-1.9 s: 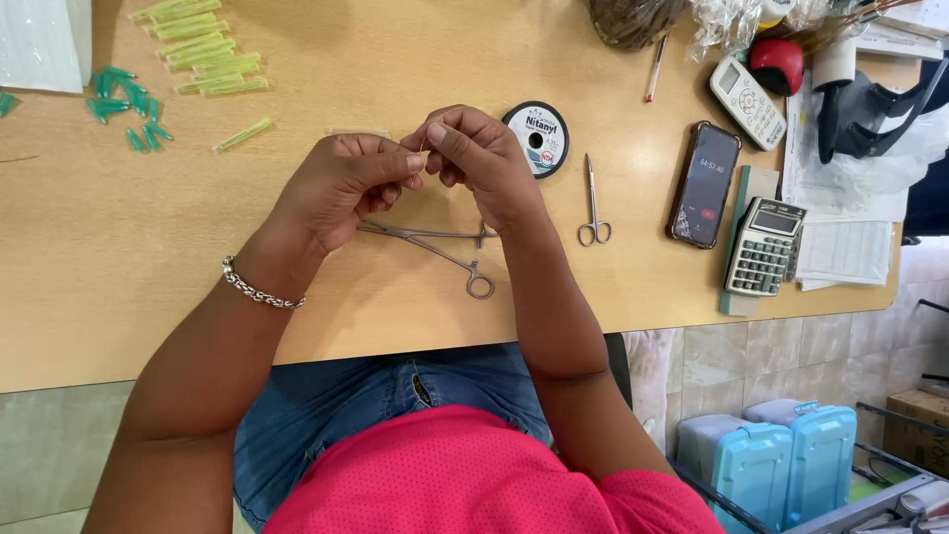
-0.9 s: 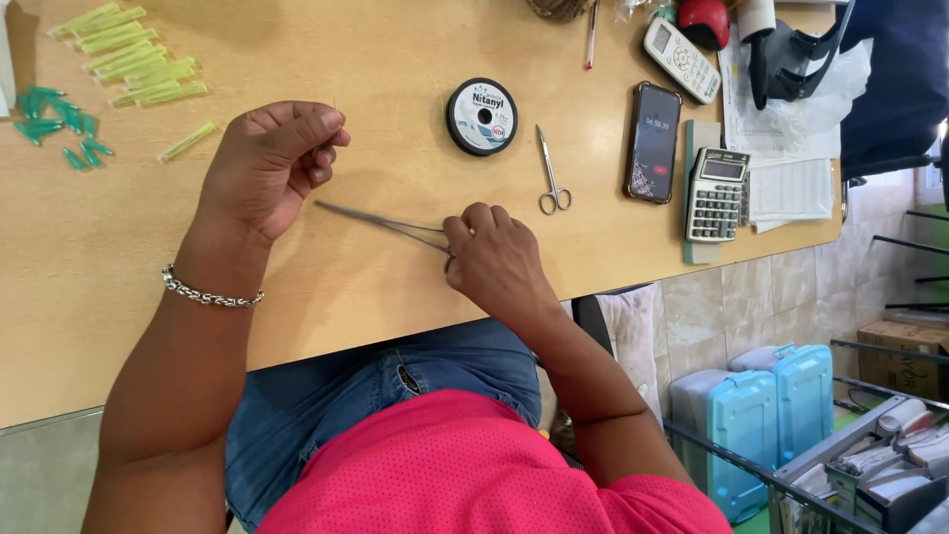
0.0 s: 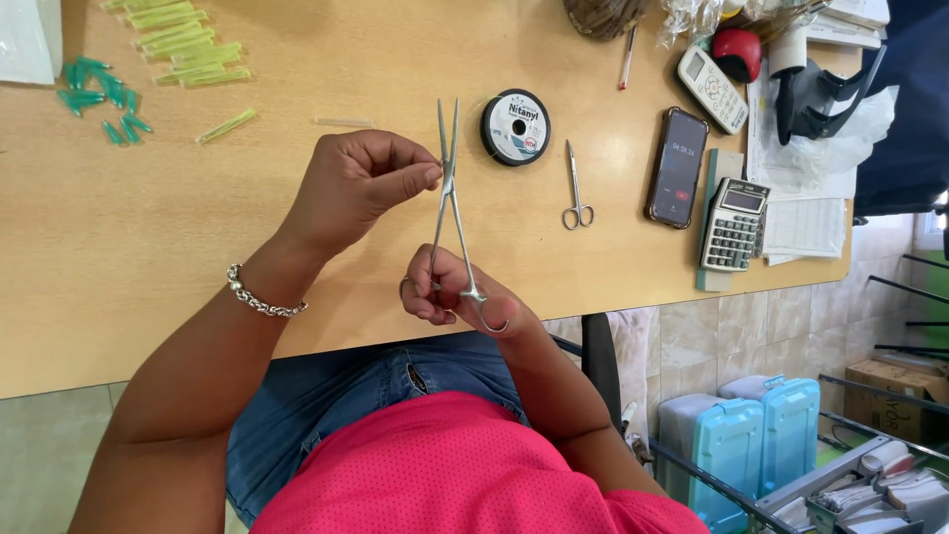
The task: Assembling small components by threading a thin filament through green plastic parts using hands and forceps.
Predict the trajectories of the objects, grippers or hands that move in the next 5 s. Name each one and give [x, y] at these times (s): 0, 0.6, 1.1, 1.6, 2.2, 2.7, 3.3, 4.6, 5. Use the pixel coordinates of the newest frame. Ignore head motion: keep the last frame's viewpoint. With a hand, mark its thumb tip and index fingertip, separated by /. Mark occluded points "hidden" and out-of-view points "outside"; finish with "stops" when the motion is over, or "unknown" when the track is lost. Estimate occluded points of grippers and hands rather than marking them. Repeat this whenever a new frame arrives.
steel forceps: [448, 184] [451, 186] [452, 189] [453, 186] [453, 185] [445, 175] [441, 176] [448, 205] [455, 207]
thin yellow filament with needle: [448, 165] [451, 162] [450, 166] [450, 166] [420, 130] [443, 157] [438, 156] [414, 140] [432, 161]
left hand: [440, 173]/[436, 167] [440, 185]/[439, 177] [436, 191]/[440, 182] [428, 184]/[434, 174] [418, 149]/[419, 139] [430, 177]/[433, 171] [424, 176]/[432, 167] [409, 164]/[412, 148] [424, 179]/[426, 156]
right hand: [530, 316]/[416, 290] [534, 313]/[432, 295] [509, 311]/[452, 309] [514, 309]/[441, 303] [531, 303]/[419, 296] [537, 276]/[424, 296] [518, 272]/[435, 295] [485, 313]/[449, 306] [475, 324]/[482, 301]

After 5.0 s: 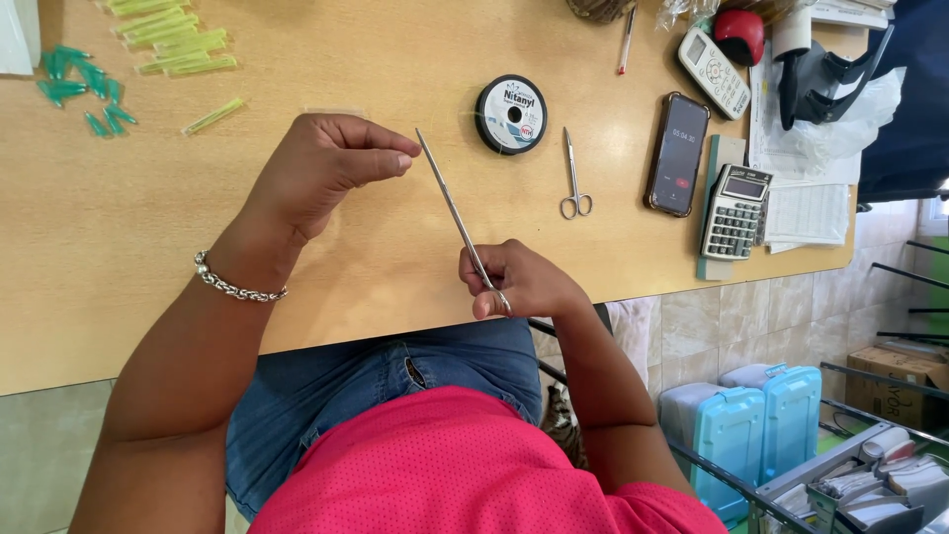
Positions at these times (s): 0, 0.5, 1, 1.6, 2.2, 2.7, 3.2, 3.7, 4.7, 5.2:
steel forceps: [448, 194] [447, 193] [447, 196] [445, 196] [448, 197] [448, 198] [461, 195] [457, 173] [406, 52] [406, 52]
thin yellow filament with needle: [423, 147] [424, 152] [424, 155] [423, 153] [425, 155] [425, 155] [419, 155] [235, 7] [390, 114] [398, 123]
left hand: [414, 165]/[416, 142] [414, 173]/[417, 152] [414, 177]/[417, 156] [413, 176]/[419, 154] [415, 178]/[421, 157] [415, 177]/[420, 156] [411, 173]/[418, 148] [244, 28]/[237, 6] [384, 133]/[385, 121] [394, 144]/[399, 131]
right hand: [469, 314]/[476, 290] [469, 307]/[486, 291] [465, 307]/[484, 289] [461, 302]/[485, 289] [462, 305]/[486, 290] [462, 306]/[486, 290] [465, 317]/[482, 283] [490, 260]/[507, 224] [397, 96]/[399, 93] [402, 104]/[404, 110]

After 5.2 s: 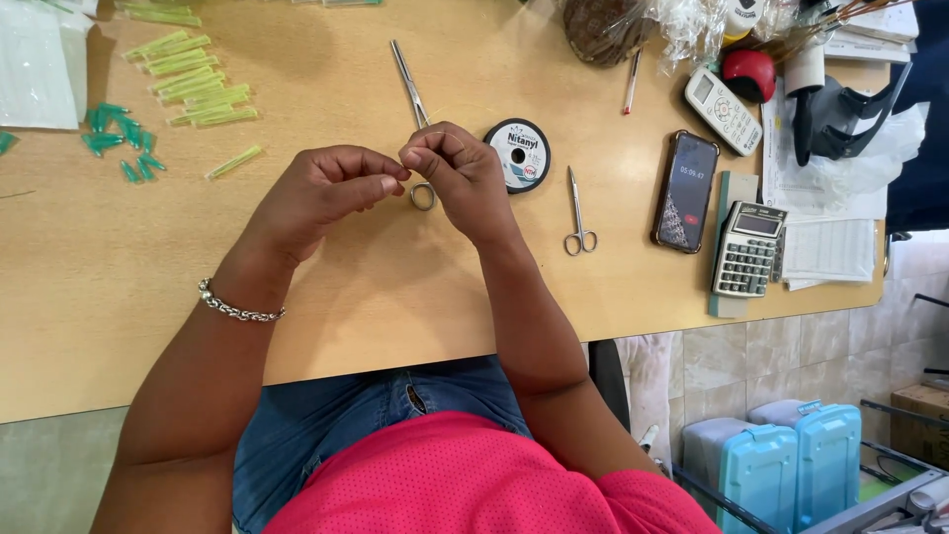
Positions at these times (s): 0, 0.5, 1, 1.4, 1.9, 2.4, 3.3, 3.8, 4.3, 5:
thin yellow filament with needle: [403, 168] [392, 174] [398, 176] [395, 176] [359, 157] [404, 180] [356, 152] [354, 135] [395, 181] [389, 168]
left hand: [399, 187]/[404, 174] [382, 171]/[385, 172] [389, 190]/[393, 187] [389, 194]/[393, 186] [345, 140]/[343, 118] [390, 204]/[397, 177] [342, 139]/[343, 106] [358, 158]/[361, 119] [395, 209]/[408, 183] [390, 191]/[400, 165]
right hand: [407, 150]/[409, 155] [467, 122]/[503, 77] [396, 160]/[393, 162] [401, 155]/[396, 159] [371, 182]/[366, 178] [411, 151]/[402, 153] [386, 183]/[372, 184] [386, 176]/[380, 180] [410, 162]/[400, 166] [413, 152]/[410, 150]

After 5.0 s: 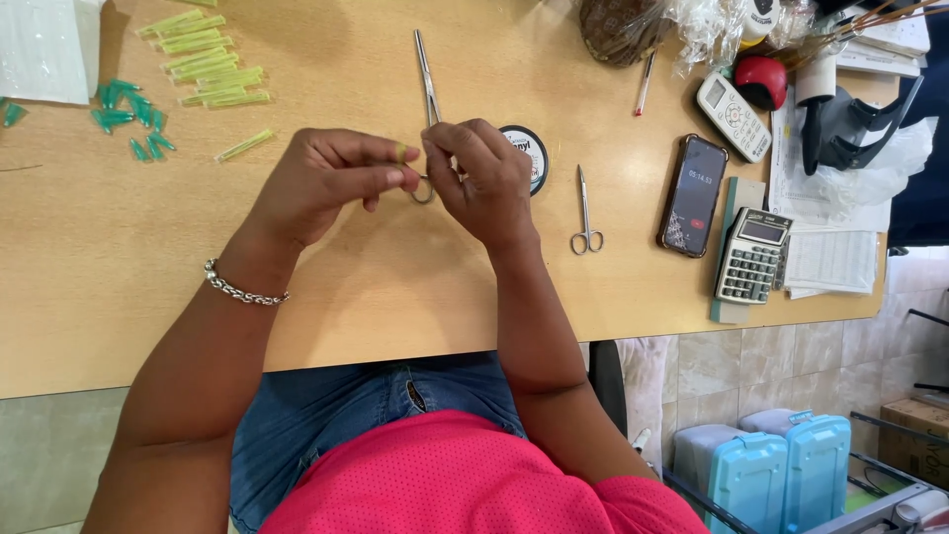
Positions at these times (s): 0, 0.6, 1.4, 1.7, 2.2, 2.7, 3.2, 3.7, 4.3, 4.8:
thin yellow filament with needle: [403, 157] [379, 120] [402, 129] [400, 130] [399, 142] [391, 143] [405, 176] [408, 188] [410, 145] [407, 144]
black Nitanyl filament spool: [520, 157] [520, 157] [520, 157] [520, 157] [520, 157] [514, 150] [543, 134] stops
left hand: [402, 181]/[413, 154] [390, 148]/[390, 113] [396, 144]/[404, 141] [402, 145]/[410, 144] [407, 168]/[410, 150] [397, 167]/[397, 148] [408, 203]/[397, 154] [406, 197]/[402, 146] [407, 158]/[403, 147] [392, 153]/[393, 153]
right hand: [428, 141]/[426, 139] [414, 148]/[410, 150] [414, 152]/[412, 149] [422, 151]/[419, 152] [440, 134]/[431, 124] [489, 189]/[520, 96] [409, 194]/[408, 113] [406, 176]/[404, 178] [419, 142]/[415, 142] [406, 156]/[424, 123]

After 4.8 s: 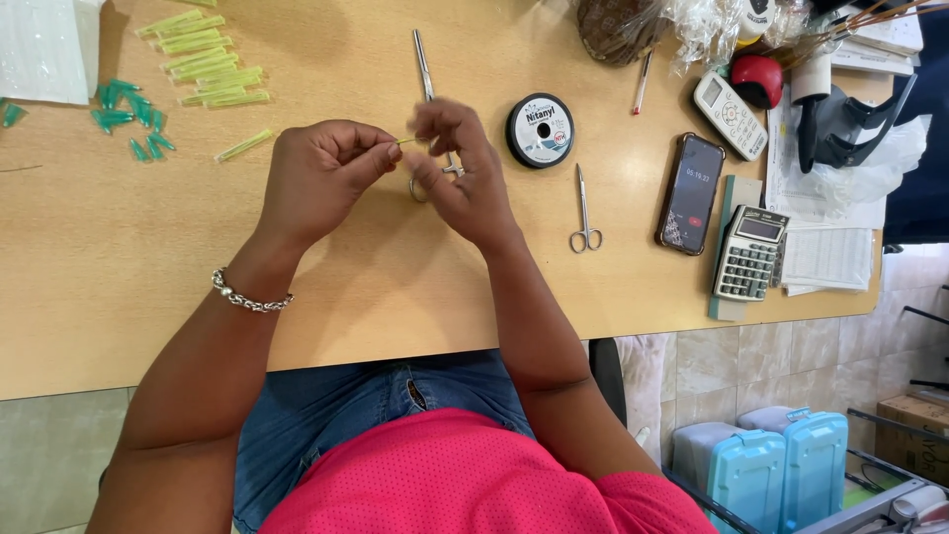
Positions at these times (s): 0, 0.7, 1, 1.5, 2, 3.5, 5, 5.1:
thin yellow filament with needle: [405, 141] [404, 157] [402, 162] [399, 171] [402, 164] [413, 148] [408, 156] [408, 156]
clear plastic needle cap: hidden hidden hidden hidden [367, 137] hidden [391, 159] [391, 159]
left hand: [390, 150]/[391, 150] [406, 163]/[402, 164] [394, 161]/[397, 158] [398, 169]/[396, 160] [399, 174]/[395, 167] [374, 142]/[368, 141] [397, 147]/[402, 151] [401, 150]/[406, 154]
right hand: [404, 152]/[422, 119] [400, 178]/[385, 132] [406, 166]/[397, 147] [401, 176]/[398, 130] [385, 201]/[390, 124] [428, 146]/[425, 149] [410, 153]/[409, 144] [406, 155]/[406, 142]

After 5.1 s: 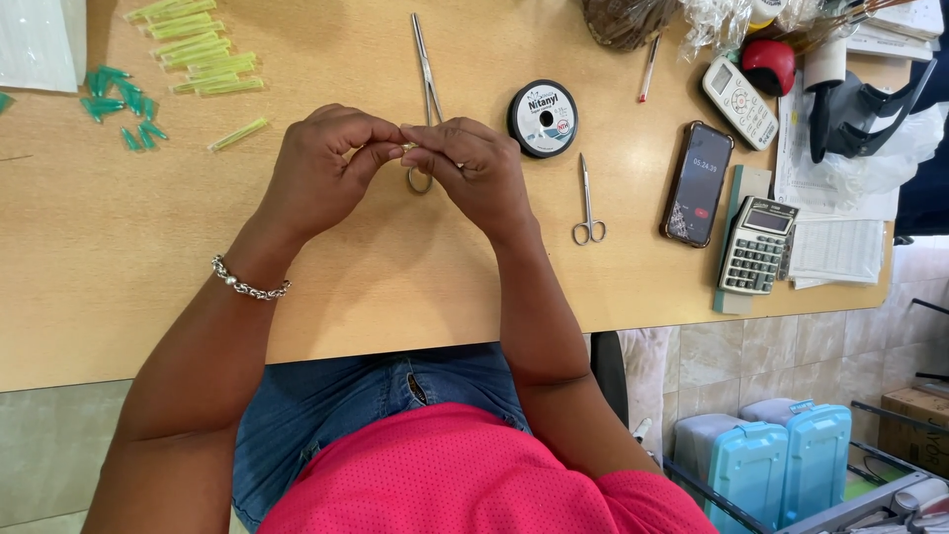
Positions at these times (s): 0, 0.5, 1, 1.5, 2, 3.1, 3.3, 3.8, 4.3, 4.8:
left hand: [399, 139]/[404, 143] [388, 139]/[409, 128] [394, 147]/[393, 148] [401, 160]/[398, 162] [408, 158]/[404, 158] [397, 155]/[407, 116] [401, 161]/[411, 127] [399, 159]/[402, 140] [398, 155]/[400, 134] [267, 93]/[263, 88]
right hand: [404, 144]/[403, 131] [421, 141]/[423, 106] [397, 169]/[405, 119] [403, 169]/[407, 138] [397, 169]/[403, 140] [404, 170]/[409, 148] [409, 153]/[415, 140] [406, 142]/[407, 133] [403, 140]/[402, 138] [414, 124]/[410, 123]

